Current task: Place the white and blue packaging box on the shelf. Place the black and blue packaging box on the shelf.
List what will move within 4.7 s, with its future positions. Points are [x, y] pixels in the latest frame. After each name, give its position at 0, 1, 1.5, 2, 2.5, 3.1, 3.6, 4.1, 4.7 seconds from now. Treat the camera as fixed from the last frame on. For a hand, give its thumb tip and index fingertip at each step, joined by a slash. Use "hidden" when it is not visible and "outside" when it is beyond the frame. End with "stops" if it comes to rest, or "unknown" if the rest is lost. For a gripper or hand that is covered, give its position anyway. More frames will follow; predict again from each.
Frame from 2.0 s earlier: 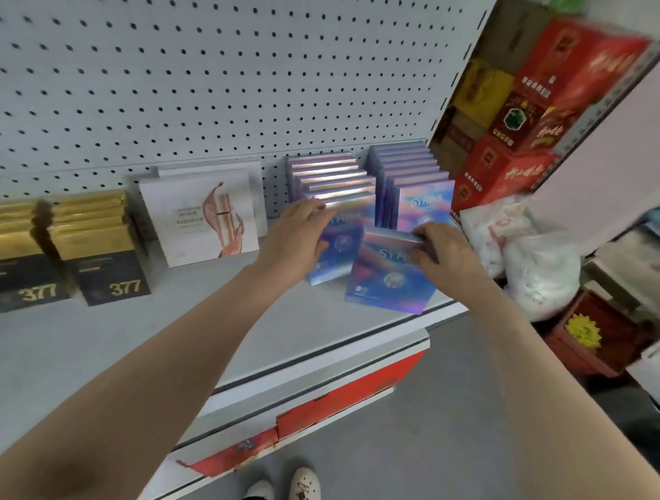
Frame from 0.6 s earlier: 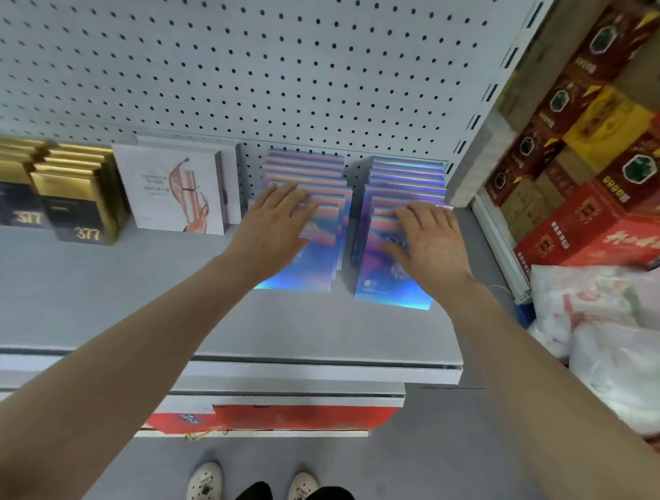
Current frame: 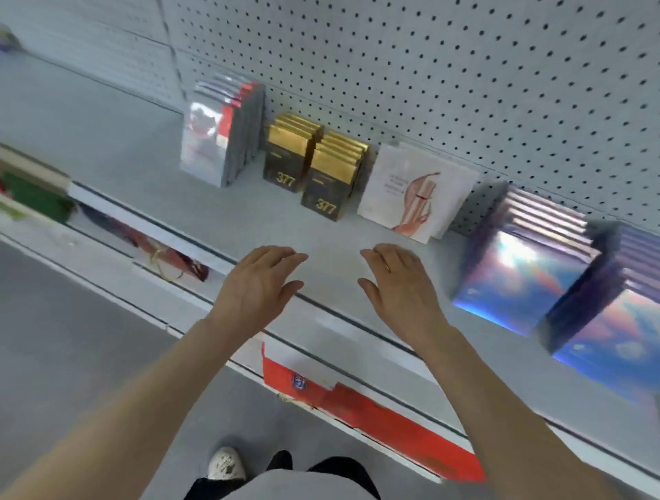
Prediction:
left hand: [297, 285]/[300, 257] outside outside outside outside outside outside outside outside
right hand: [365, 280]/[369, 255] [45, 159]/[46, 144] outside outside outside outside outside outside outside

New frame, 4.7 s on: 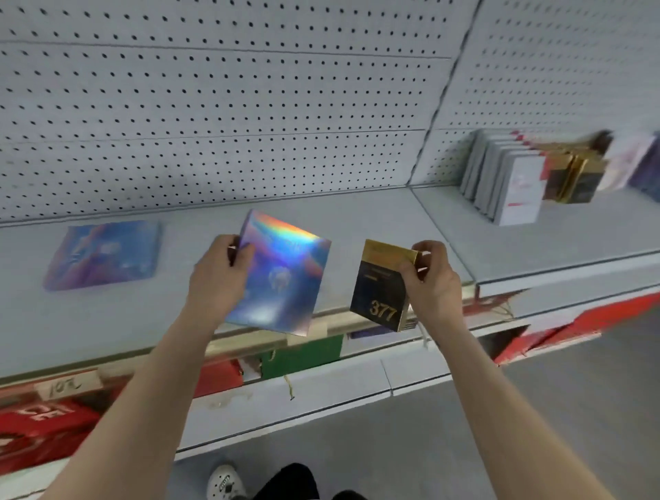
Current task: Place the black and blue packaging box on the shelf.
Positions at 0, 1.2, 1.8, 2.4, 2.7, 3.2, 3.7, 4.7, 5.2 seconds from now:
black and gold 377 box: [384, 285] outside [588, 186] [557, 182] stops
iridescent blue SYRINX box: [278, 273] [607, 231] [576, 217] [574, 221] [583, 223] outside outside outside outside
left hand: [248, 243]/[243, 241] [609, 203]/[599, 204] [581, 198]/[566, 197] [581, 202]/[562, 200] [592, 203]/[572, 203] outside/[658, 195] outside outside [638, 236]/[631, 224]
right hand: [404, 256]/[415, 247] outside [605, 177]/[599, 166] [571, 180]/[569, 160] [617, 173]/[607, 166] outside outside outside outside/[650, 206]

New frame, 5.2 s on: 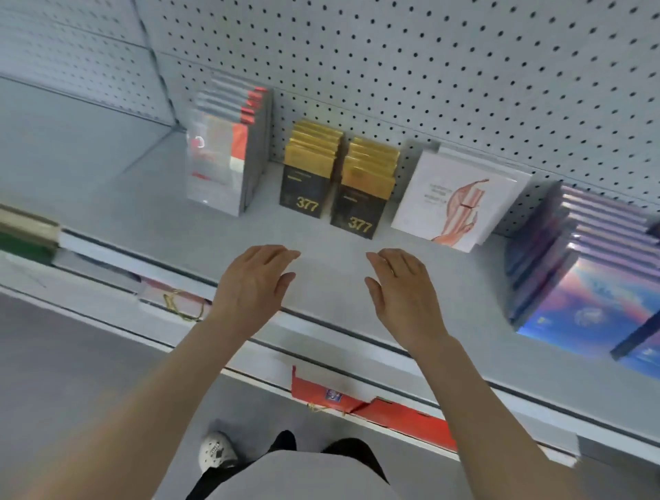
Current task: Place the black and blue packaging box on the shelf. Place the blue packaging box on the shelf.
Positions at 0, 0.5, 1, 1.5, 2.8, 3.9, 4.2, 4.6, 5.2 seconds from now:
iridescent blue SYRINX box: hidden outside outside outside outside outside [71, 218] [201, 275] [508, 435]
left hand: [287, 276]/[292, 257] outside/[6, 242] outside outside outside [3, 130]/[30, 122] [93, 158]/[120, 140] [215, 192]/[237, 181] [489, 313]/[539, 295]
right hand: [372, 279]/[374, 258] [145, 240]/[149, 222] [59, 164]/[63, 150] outside outside [4, 155]/[26, 156] [87, 228]/[93, 220] [217, 307]/[229, 295] [548, 496]/[577, 491]

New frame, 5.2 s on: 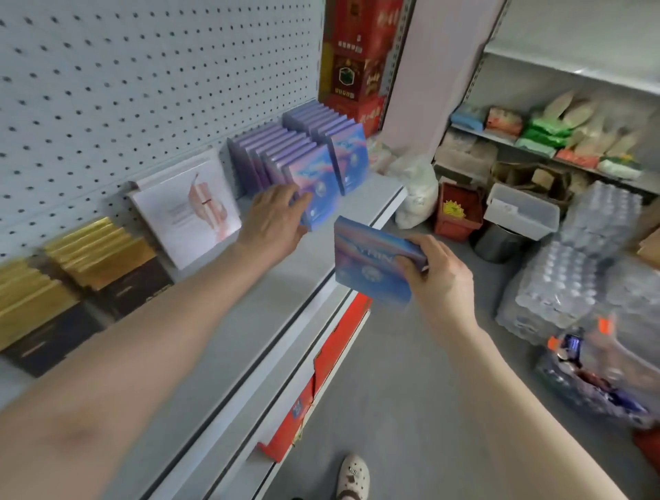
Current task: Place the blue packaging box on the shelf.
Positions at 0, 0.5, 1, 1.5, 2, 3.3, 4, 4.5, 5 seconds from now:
iridescent blue SYRINX box: [375, 262] [395, 179] [370, 154] [365, 151] [367, 148] [365, 135] [358, 139] [362, 137] [356, 142]
left hand: [300, 236]/[303, 201] [313, 194]/[297, 157] [320, 189]/[296, 143] [316, 198]/[297, 155] [341, 179]/[323, 141] [348, 148]/[313, 111] [355, 132]/[306, 106] [356, 115]/[308, 103] [335, 150]/[328, 112]
right hand: [405, 259]/[405, 245] [409, 178]/[408, 166] [378, 145]/[374, 133] [357, 160]/[348, 130] [357, 162]/[343, 120] [351, 121]/[335, 104] [322, 104]/[314, 102] [328, 103]/[316, 94] [356, 158]/[332, 127]

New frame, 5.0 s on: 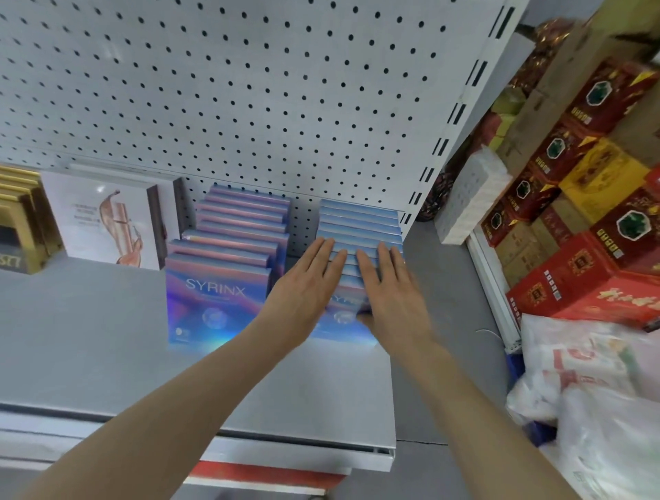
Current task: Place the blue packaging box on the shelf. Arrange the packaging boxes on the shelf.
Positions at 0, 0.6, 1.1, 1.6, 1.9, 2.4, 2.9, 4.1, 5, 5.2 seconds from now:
iridescent blue SYRINX box: [214, 306] [214, 306] [221, 307] [220, 283] [215, 282] [222, 280] [223, 282] [243, 284] stops
iridescent blue SYRINX box: [345, 312] [372, 321] stops
white box with pink cosmetic picture: [103, 221] [103, 221] [103, 221] [103, 221] [103, 221] [103, 221] [103, 221] [103, 221] [109, 212] [120, 209]
left hand: [324, 294]/[342, 240] [231, 311]/[211, 231] [193, 316]/[204, 251] [213, 283]/[209, 208] [220, 279]/[205, 196] [215, 272]/[207, 186] [213, 271]/[206, 191] [79, 245]/[67, 182] [74, 225]/[79, 164] [79, 220]/[87, 171]
right hand: [361, 332]/[366, 263] [288, 306]/[308, 237] [237, 324]/[244, 253] [209, 274]/[273, 204] [204, 273]/[261, 197] [254, 207]/[278, 195] [262, 212]/[274, 187] [112, 219]/[131, 170] [139, 225]/[141, 180] [151, 235]/[151, 177]

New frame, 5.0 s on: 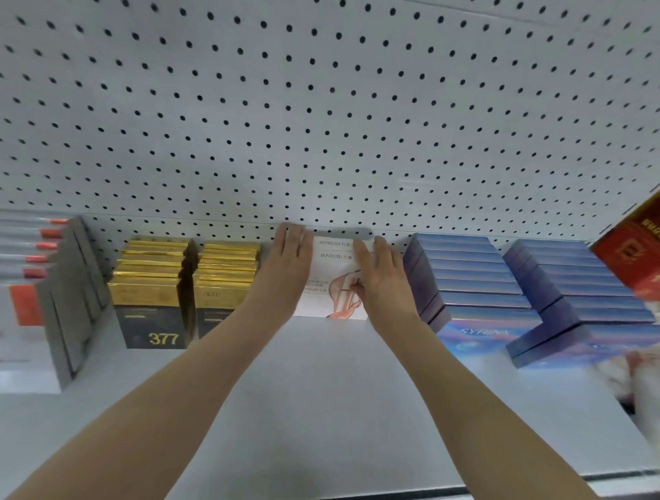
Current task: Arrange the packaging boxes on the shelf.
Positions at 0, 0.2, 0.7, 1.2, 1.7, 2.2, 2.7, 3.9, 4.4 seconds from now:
black and gold 377 box: [150, 315] [150, 315] [150, 315] [150, 315] [150, 315] [150, 315] [150, 315] [152, 302] [148, 304]
white box with pink cosmetic picture: [326, 278] [330, 273] [324, 273] [342, 276] stops
left hand: [289, 296]/[298, 235] [295, 290]/[304, 240] [296, 289]/[305, 238] [211, 326]/[200, 269] [191, 309]/[193, 258] [211, 292]/[198, 235] [201, 297]/[181, 232] [111, 293]/[116, 236] [124, 292]/[130, 244]
right hand: [361, 288]/[361, 244] [363, 295]/[364, 239] [352, 279]/[360, 237] [267, 318]/[272, 272] [226, 323]/[230, 267] [218, 307]/[247, 237] [228, 311]/[239, 251] [162, 306]/[171, 237] [166, 296]/[155, 246]

